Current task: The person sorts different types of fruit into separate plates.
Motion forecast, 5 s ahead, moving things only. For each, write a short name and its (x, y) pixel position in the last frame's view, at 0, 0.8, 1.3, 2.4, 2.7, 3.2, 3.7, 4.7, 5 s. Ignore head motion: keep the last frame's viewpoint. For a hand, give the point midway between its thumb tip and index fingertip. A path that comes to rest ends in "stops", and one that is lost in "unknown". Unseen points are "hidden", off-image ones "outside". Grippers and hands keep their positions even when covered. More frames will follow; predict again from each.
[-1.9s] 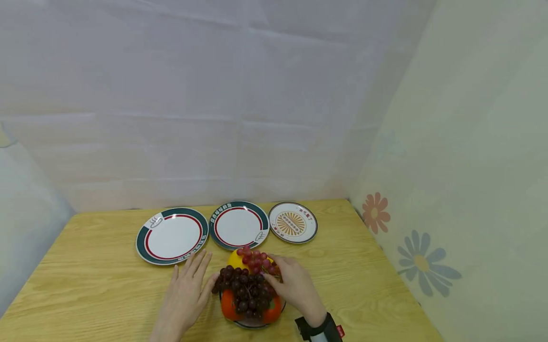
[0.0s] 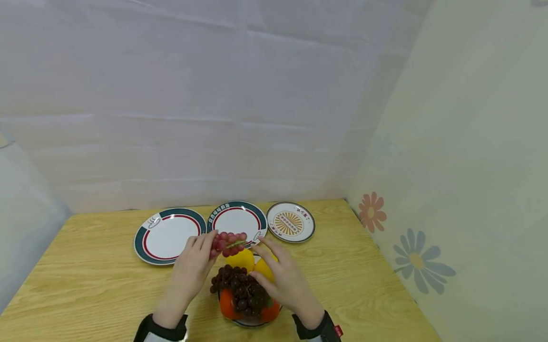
bunch of red grapes: (226, 243) (161, 224) (158, 226) (148, 230) stops
bunch of dark purple grapes: (243, 288) (243, 288) (243, 288) (249, 292) (250, 291) (249, 291) (210, 236) (175, 233) (165, 237)
left hand: (222, 246) (156, 230) (161, 229) (254, 289) (254, 289) (248, 289) (206, 234) (179, 232) (194, 246)
right hand: (255, 261) (279, 266) (276, 268) (275, 271) (276, 271) (277, 271) (279, 270) (277, 268) (272, 266)

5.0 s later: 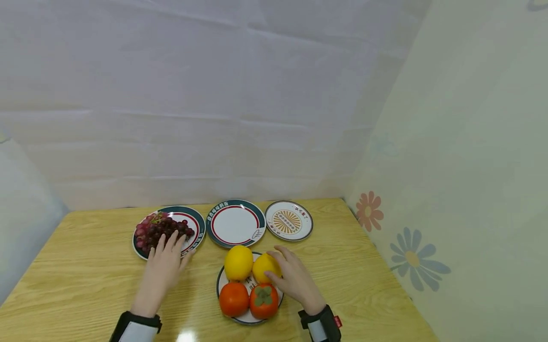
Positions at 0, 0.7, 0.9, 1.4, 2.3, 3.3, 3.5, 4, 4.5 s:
yellow lemon: (266, 268) (265, 268) (267, 259) (259, 230) (252, 214) stops
yellow lemon: (239, 262) (239, 262) (239, 262) (239, 262) (244, 260) (248, 236) (247, 232) (235, 228) (235, 228)
left hand: (193, 243) (213, 273) (212, 273) (209, 274) (206, 274) stops
right hand: (271, 264) (265, 269) (268, 259) (260, 230) (247, 250) (251, 235) (251, 230) (256, 227) (258, 283)

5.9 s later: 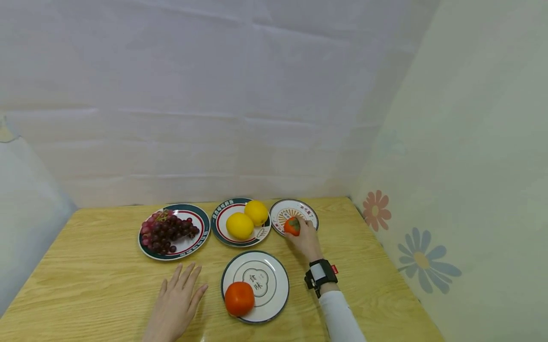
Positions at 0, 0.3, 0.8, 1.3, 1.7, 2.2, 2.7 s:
smooth orange-red persimmon: (240, 298) (240, 298) (240, 298) (240, 298) (239, 301) (272, 243) (284, 226)
right hand: (297, 226) (302, 225) (288, 230) (240, 294) (238, 305) (273, 244) (288, 224)

